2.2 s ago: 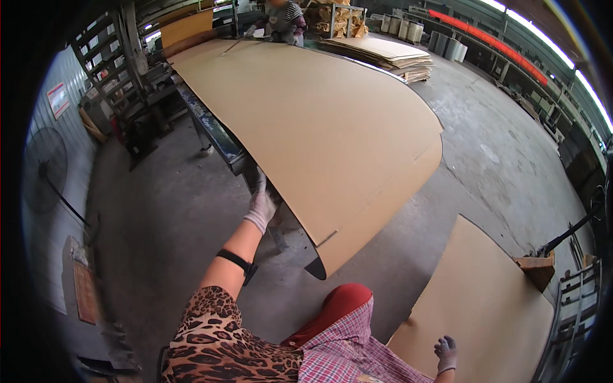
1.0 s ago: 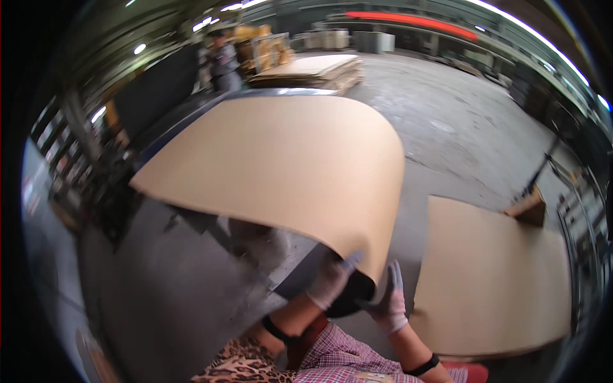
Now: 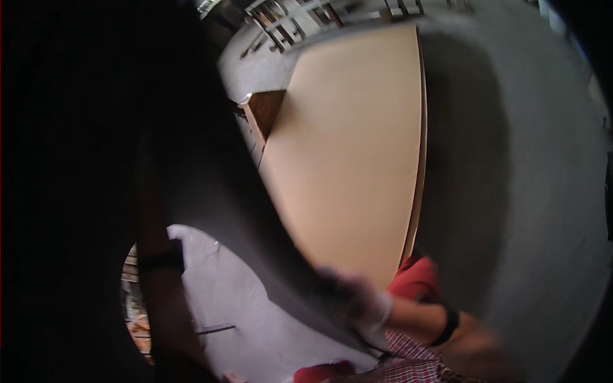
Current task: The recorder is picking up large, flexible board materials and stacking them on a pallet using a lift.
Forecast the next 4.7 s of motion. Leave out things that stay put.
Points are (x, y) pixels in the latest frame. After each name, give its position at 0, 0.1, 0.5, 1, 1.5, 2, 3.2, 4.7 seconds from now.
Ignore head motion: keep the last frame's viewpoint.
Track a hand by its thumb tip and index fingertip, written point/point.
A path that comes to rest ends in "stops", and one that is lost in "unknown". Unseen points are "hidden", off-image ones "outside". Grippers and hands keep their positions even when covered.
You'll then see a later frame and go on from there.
tan and black flexible sheet: (163, 144) (268, 162) (345, 179) (314, 202) (308, 200) (308, 217) (245, 282) (245, 282)
tan and black flexible sheet: (182, 373) (182, 373) (182, 373) (182, 373) (182, 373) (182, 373) outside (329, 173)
left hand: (158, 170)/(167, 154) (275, 158)/(276, 145) (325, 318)/(308, 317) (319, 335)/(322, 331) (318, 307)/(321, 306) (329, 304)/(329, 308) outside (314, 315)/(315, 313)
right hand: (327, 282)/(315, 278) (366, 230)/(362, 218) (420, 195)/(422, 190) (422, 176)/(426, 172) (407, 216)/(416, 216) (422, 216)/(429, 221) outside (419, 190)/(426, 182)

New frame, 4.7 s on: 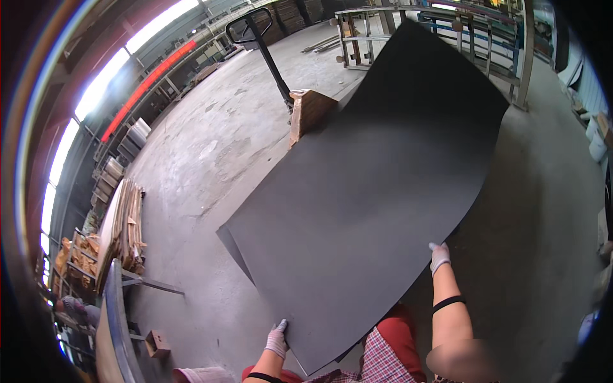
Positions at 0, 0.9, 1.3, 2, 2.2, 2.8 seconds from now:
tan and black flexible sheet: (369, 196) (313, 219) (271, 241) stops
tan and black flexible sheet: (105, 349) (105, 349) (105, 349) outside outside (116, 331)
left hand: (286, 320)/(285, 318) (300, 313)/(298, 313) (299, 340)/(301, 339) outside (174, 370)/(178, 361) outside
right hand: (430, 244)/(436, 239) (412, 251)/(415, 246) (408, 258)/(417, 256) (281, 349)/(278, 343) (256, 382)/(255, 379) (141, 106)/(104, 105)

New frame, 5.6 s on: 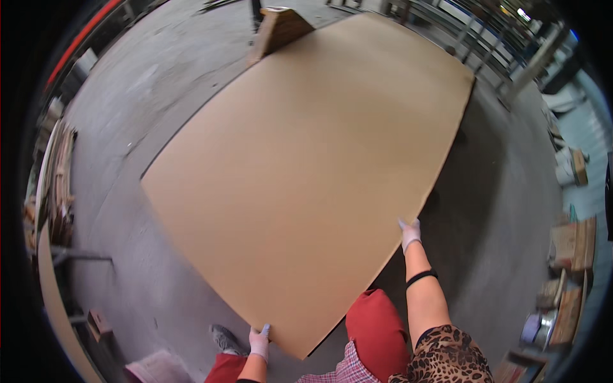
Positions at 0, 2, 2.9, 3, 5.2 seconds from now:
tan and black flexible sheet: (316, 172) (333, 328) (333, 328) (333, 328) hidden
tan and black flexible sheet: (57, 306) (101, 340) (332, 177) (331, 174) outside

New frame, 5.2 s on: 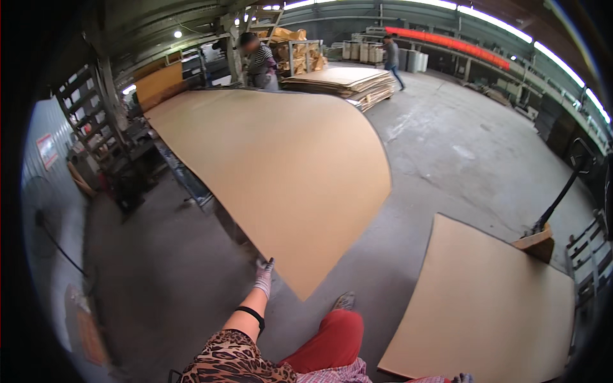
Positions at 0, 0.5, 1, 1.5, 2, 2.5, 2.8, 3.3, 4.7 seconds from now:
tan and black flexible sheet: (287, 163) (328, 129) (384, 176) (506, 246) (530, 301) (505, 322) (484, 307) (486, 307) (481, 309)
tan and black flexible sheet: hidden (389, 155) (389, 155) (389, 155) (389, 155) (389, 155) (389, 155) (389, 155) (299, 163)
left hand: (254, 260)/(244, 259) (384, 159)/(395, 155) (335, 196)/(341, 206) (279, 195)/(287, 198) (432, 326)/(432, 321) (437, 346)/(440, 342) (359, 294)/(351, 280) (377, 295)/(374, 292) (278, 261)/(275, 262)
right hand: (439, 381)/(440, 374) (398, 320)/(413, 298) (529, 284)/(536, 278) unknown

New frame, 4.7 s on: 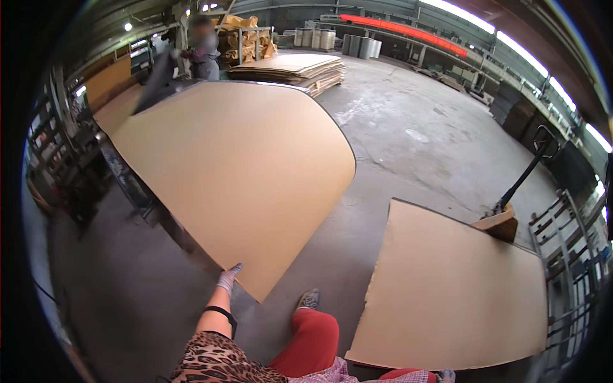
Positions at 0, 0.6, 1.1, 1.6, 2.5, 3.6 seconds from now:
tan and black flexible sheet: (249, 163) (349, 138) (533, 349) (555, 349) (475, 314) (491, 282)
left hand: (247, 263)/(245, 263) (390, 165)/(405, 163) (228, 236)/(246, 233) (269, 252)/(274, 249) (302, 273)/(321, 271) (364, 296)/(358, 286)
right hand: (447, 371)/(452, 369) (410, 323)/(417, 297) (506, 326)/(507, 320) (477, 373)/(475, 369) (480, 368)/(478, 369) (433, 365)/(437, 368)

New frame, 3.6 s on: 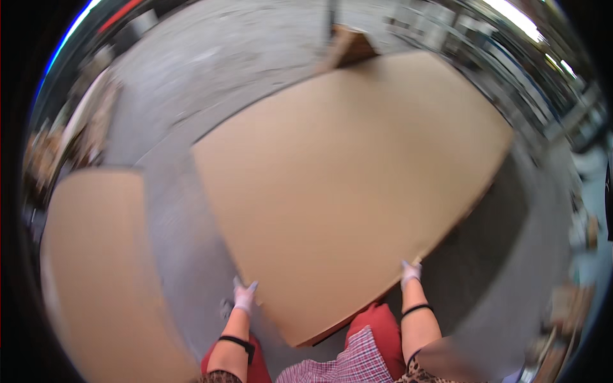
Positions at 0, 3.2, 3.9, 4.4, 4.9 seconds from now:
tan and black flexible sheet: (105, 278) (385, 212) (356, 190) (335, 206) outside
left hand: (255, 281)/(243, 274) (250, 345)/(243, 333) (248, 289)/(242, 277) (231, 299)/(219, 285) (179, 356)/(175, 353)
right hand: (402, 262)/(411, 258) (441, 239)/(440, 237) (402, 269)/(403, 266) (399, 274)/(404, 269) (420, 273)/(418, 273)

